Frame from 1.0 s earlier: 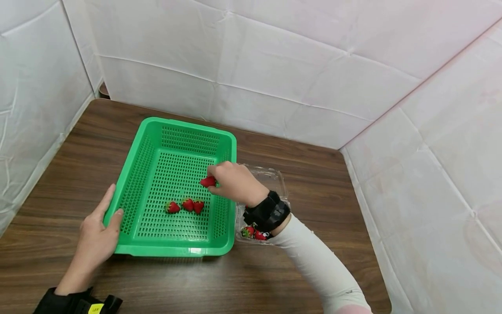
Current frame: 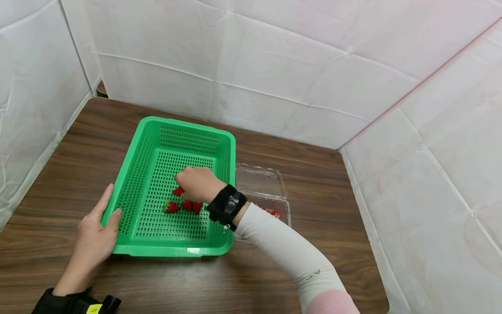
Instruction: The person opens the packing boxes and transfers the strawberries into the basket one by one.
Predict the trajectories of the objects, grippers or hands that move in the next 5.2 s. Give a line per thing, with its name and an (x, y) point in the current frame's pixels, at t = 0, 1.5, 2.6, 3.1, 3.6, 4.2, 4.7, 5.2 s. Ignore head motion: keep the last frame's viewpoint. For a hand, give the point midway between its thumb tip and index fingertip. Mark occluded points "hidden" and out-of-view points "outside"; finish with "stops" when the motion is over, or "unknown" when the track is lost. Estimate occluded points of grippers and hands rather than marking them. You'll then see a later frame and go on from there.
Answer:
red strawberry: (246, 232) (246, 232) (246, 232) (246, 232) (246, 232) (246, 230) (246, 230) (249, 210)
right hand: (188, 193) (181, 193) (229, 185) (251, 199) (249, 225) (246, 231) (246, 228) (246, 212)

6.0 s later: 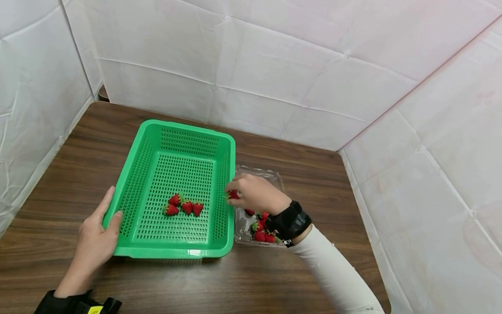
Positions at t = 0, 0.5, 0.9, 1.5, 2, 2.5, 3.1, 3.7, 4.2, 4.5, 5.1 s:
red strawberry: (232, 195) (217, 188) (202, 188) (191, 191) (192, 197) stops
right hand: (229, 197) (214, 192) (200, 191) (197, 191) (196, 188) (196, 190) (197, 191) (220, 186) (243, 193) (252, 197) (252, 208)

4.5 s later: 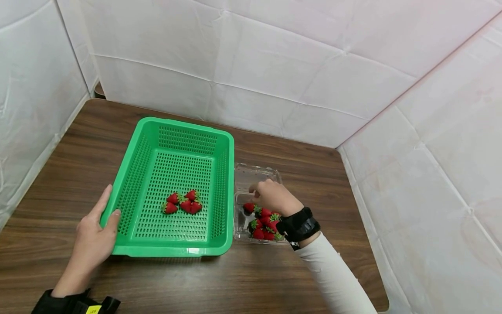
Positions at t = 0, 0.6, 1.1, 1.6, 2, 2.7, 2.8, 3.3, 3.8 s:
red strawberry: (249, 208) (249, 208) (248, 209) (246, 212) (246, 209) (241, 195) (238, 193) (222, 185) (199, 183)
right hand: (251, 195) (251, 206) (251, 209) (251, 215) (250, 212) (245, 199) (242, 197) (228, 188) (209, 186)

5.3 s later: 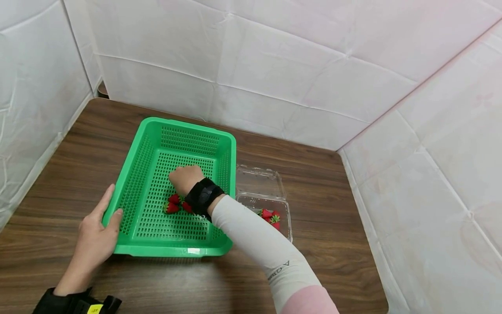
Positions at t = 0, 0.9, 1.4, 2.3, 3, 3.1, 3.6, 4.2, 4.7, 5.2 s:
red strawberry: (257, 226) (257, 226) (257, 226) (257, 226) (257, 226) (257, 226) (257, 226) (256, 221) (256, 209) (244, 195)
right hand: (186, 184) (192, 183) (202, 178) (240, 192) (260, 220) (261, 224) (258, 225) (258, 222) (253, 213) (242, 201)

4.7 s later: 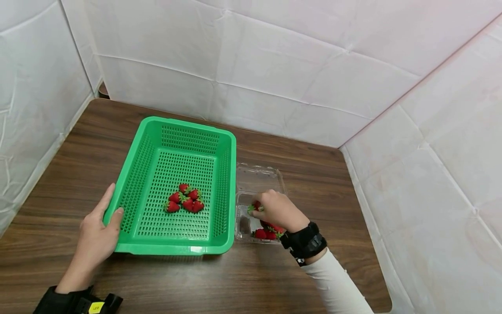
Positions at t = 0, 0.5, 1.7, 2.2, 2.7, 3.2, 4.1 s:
red strawberry: (256, 207) (244, 193) (196, 177) (195, 182) stops
right hand: (254, 211) (242, 199) (204, 176) (198, 177) (198, 177) (198, 177) (218, 184)

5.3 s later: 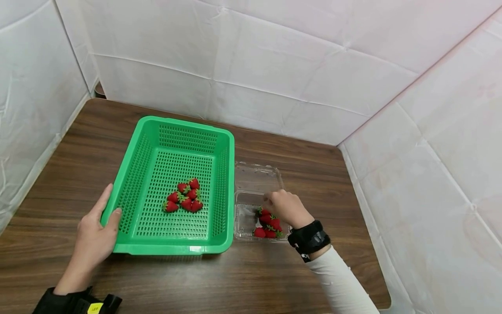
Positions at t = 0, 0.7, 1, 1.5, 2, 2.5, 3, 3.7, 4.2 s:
red strawberry: (264, 212) (263, 209) (262, 209) (262, 207) (258, 205) (244, 194) (212, 187) (178, 183) hidden
right hand: (265, 203) (263, 211) (264, 210) (261, 210) (258, 206) (245, 198) (216, 189) (186, 185) (174, 182)

